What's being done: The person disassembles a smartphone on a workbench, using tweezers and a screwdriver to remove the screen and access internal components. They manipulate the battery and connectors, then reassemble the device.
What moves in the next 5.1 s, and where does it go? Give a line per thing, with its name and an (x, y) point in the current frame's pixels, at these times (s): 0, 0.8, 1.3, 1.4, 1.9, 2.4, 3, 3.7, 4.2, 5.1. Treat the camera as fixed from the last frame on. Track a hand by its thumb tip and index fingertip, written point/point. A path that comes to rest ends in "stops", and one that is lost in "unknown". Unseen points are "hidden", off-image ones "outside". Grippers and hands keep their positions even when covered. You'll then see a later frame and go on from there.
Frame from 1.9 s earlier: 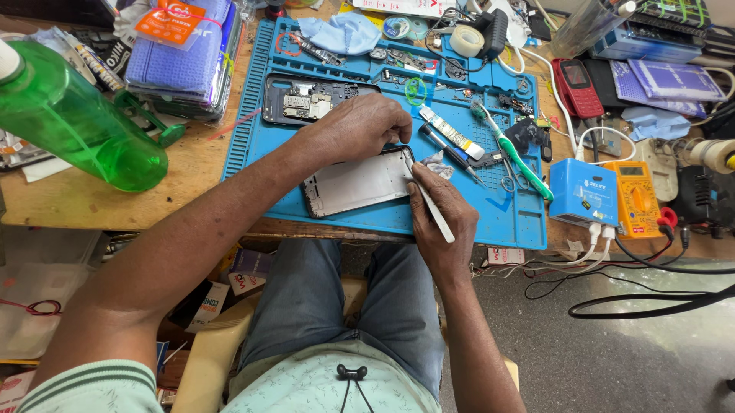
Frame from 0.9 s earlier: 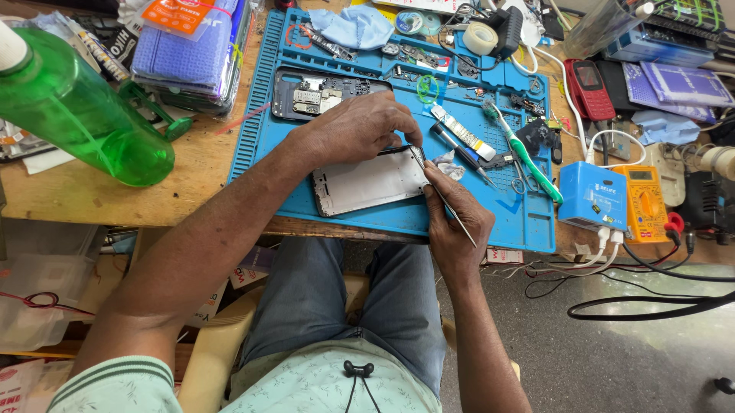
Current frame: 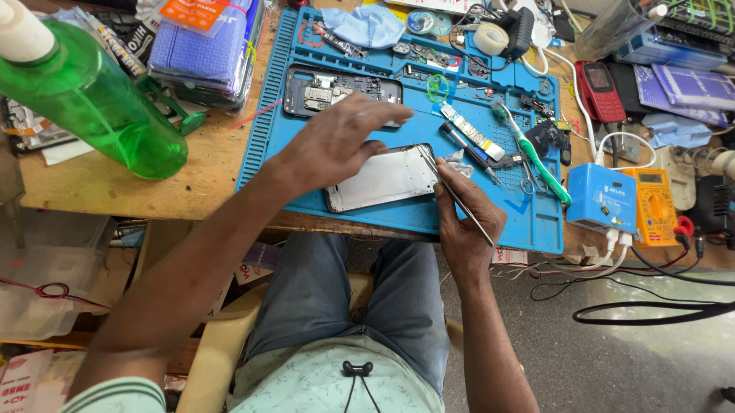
metal tweezers: (458, 201) (470, 201) (473, 201) (472, 201) (472, 199) (473, 200) (464, 199) stops
left hand: (387, 147)/(413, 109) (413, 143)/(434, 126) (410, 139)/(429, 122) (412, 134)/(431, 116) (396, 151)/(417, 140) (402, 143)/(400, 142) (398, 138)/(396, 140) (395, 135)/(398, 137) (395, 138)/(397, 145) (384, 135)/(393, 140)
right hand: (436, 186)/(441, 168) (447, 185)/(454, 166) (450, 185)/(458, 165) (448, 185)/(458, 165) (449, 185)/(459, 164) (449, 184)/(459, 164) (441, 185)/(450, 165) stops

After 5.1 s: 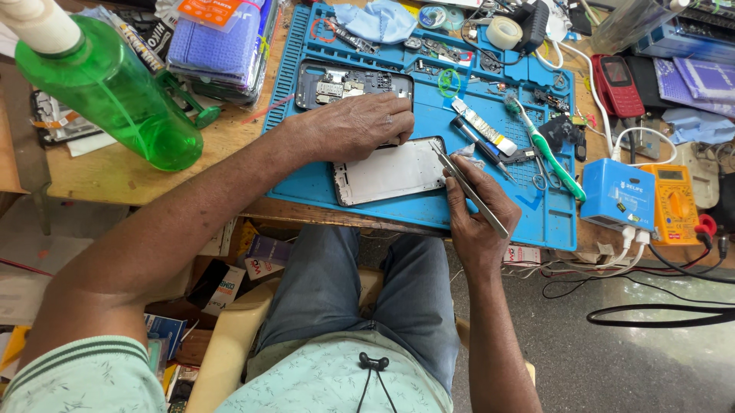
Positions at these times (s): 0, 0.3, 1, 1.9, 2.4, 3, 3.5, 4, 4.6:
metal tweezers: (472, 193) (459, 204) (432, 195) (428, 194) (427, 193) (428, 194) (453, 198) (403, 236) (409, 254)
thin black adhesive strip: (388, 146) (386, 144) (377, 145) (365, 147) (355, 148) (344, 150) (308, 203) (372, 233) hidden
left hand: (389, 131)/(398, 136) (388, 132)/(395, 137) (369, 134)/(382, 137) (345, 136)/(364, 137) (337, 137)/(346, 139) (313, 139)/(326, 143) (300, 197)/(303, 193) (356, 229)/(367, 222) (372, 253)/(379, 237)
right hand: (448, 178)/(458, 159) (437, 190)/(449, 162) (416, 186)/(421, 165) (415, 185)/(418, 167) (413, 184)/(417, 166) (414, 185)/(417, 167) (436, 192)/(439, 170) (368, 243)/(385, 231) (384, 251)/(390, 242)

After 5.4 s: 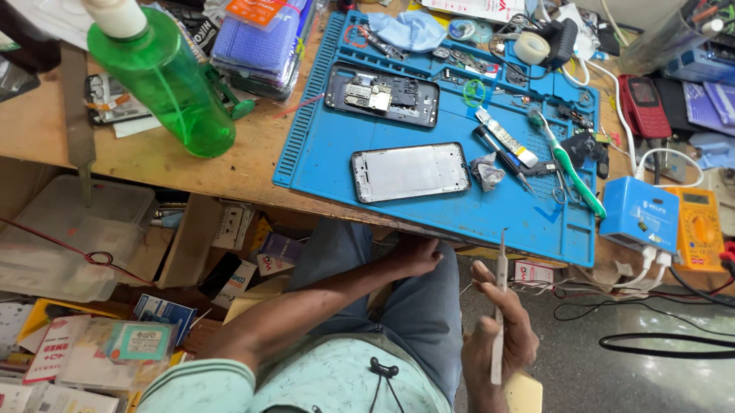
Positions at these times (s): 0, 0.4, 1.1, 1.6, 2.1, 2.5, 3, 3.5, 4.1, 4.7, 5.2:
metal tweezers: (500, 310) (473, 327) (483, 256) (409, 203) (407, 203) (403, 208) (403, 211) (419, 260) (408, 207) (413, 225) (410, 227)
left hand: (453, 252)/(447, 225) (406, 290)/(422, 284) (313, 234)/(286, 184) (370, 207)/(338, 124) (372, 207)/(339, 128) (370, 207)/(339, 130) (370, 206)/(340, 129) (327, 205)/(331, 216) (379, 205)/(342, 121) (395, 215)/(358, 145) (390, 215)/(359, 147)
right hand: (488, 316)/(487, 286) (535, 336)/(448, 306) (464, 237)/(465, 214) (393, 191)/(396, 174) (391, 191)/(393, 175) (393, 191)/(396, 175) (389, 191)/(391, 177) (404, 252)/(402, 239) (394, 186)/(394, 167) (393, 204)/(393, 188) (389, 207)/(388, 190)

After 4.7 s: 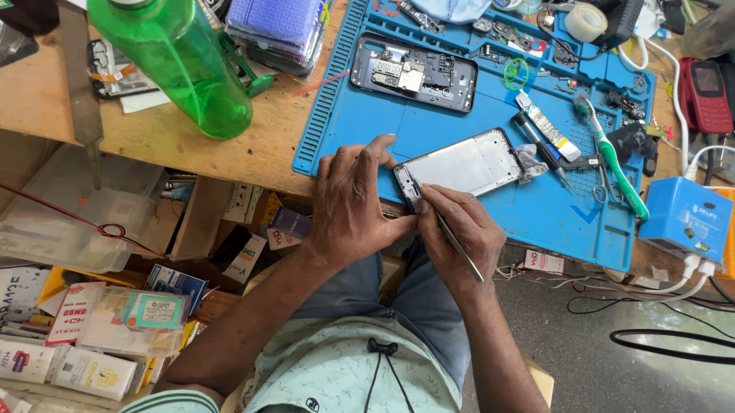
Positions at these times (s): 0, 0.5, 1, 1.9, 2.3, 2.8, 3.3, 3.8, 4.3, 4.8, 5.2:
metal tweezers: (446, 229) (441, 231) (443, 233) (455, 218) (457, 215) (447, 221) (450, 226) (476, 214) (526, 181) (547, 175) (527, 188)
left hand: (424, 215)/(391, 138) (418, 214)/(391, 139) (418, 213)/(395, 144) (421, 218)/(397, 146) (423, 217)/(396, 147) (421, 213)/(396, 146) (422, 219)/(398, 149) (420, 223)/(403, 164) (420, 227)/(402, 169) (419, 227)/(403, 166) (425, 225)/(411, 152)
right hand: (424, 205)/(426, 187) (418, 207)/(420, 189) (418, 205)/(417, 188) (430, 193)/(429, 180) (433, 197)/(432, 182) (425, 195)/(425, 181) (442, 191)/(440, 176) (453, 190)/(454, 172) (483, 175)/(480, 161) (506, 167)/(505, 154) (510, 164)/(514, 150)

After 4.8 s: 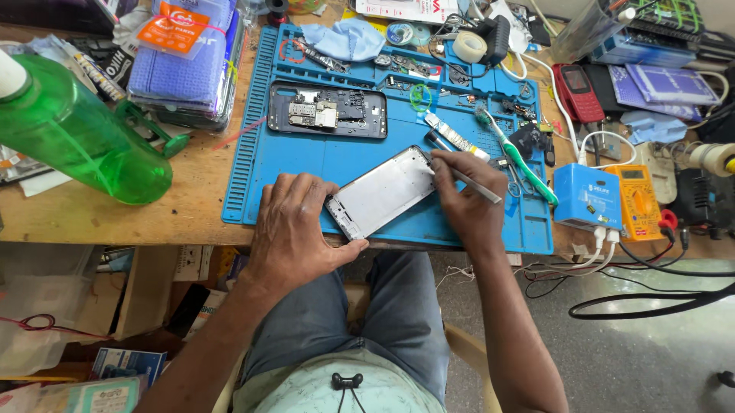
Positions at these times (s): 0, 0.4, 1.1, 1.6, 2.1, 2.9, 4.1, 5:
metal tweezers: (462, 177) (445, 191) (393, 225) (387, 225) (380, 233) (365, 248) (369, 246) (373, 234)
left hand: (360, 246)/(333, 193) (365, 243)/(336, 179) (362, 241)/(317, 152) (358, 240)/(320, 156) (360, 238)/(321, 156) (349, 233)/(322, 156) (354, 236)/(325, 161) (360, 233)/(326, 163)
right hand: (426, 176)/(423, 164) (427, 172)/(427, 160) (365, 217)/(356, 207) (366, 216)/(359, 207) (356, 222)/(347, 209) (347, 227)/(340, 214) (348, 220)/(343, 208) (362, 210)/(359, 199)

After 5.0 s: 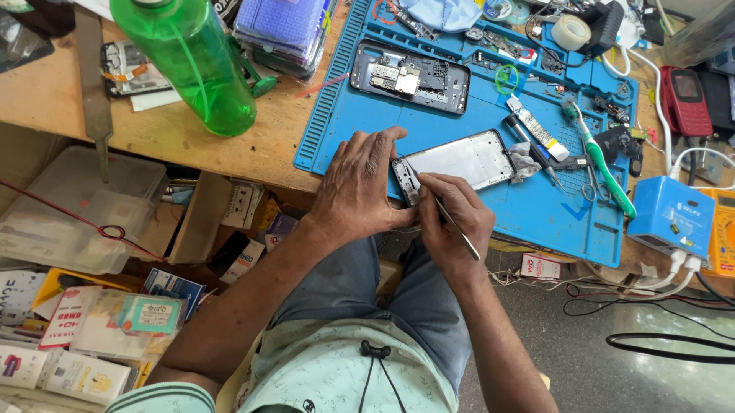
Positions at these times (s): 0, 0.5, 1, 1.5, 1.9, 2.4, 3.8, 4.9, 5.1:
metal tweezers: (442, 210) (507, 244) (628, 234) (598, 189) stops
silver phone screen frame with black rim: (452, 171) (445, 173) (460, 176) (431, 173) (433, 170) (420, 168) (424, 174) (434, 171) (435, 171)
crumpled grey wipe: (523, 163) (523, 163) (523, 163) (510, 165) (480, 157) (411, 145) hidden (473, 202) (501, 182)
left hand: (419, 211)/(400, 133) (415, 159)/(411, 144) (379, 222)/(379, 200) (393, 199)/(402, 138) (417, 208)/(445, 194) (414, 203)/(432, 190) (414, 204)/(438, 192) (430, 205)/(444, 169) (432, 203)/(443, 168)
right hand: (427, 187)/(426, 175) (486, 227)/(481, 212) (585, 224)/(599, 192) (521, 169)/(519, 157) (478, 153)/(474, 147) (401, 137)/(400, 133) (383, 136)/(382, 129) (495, 206)/(496, 199) (520, 185)/(520, 173)

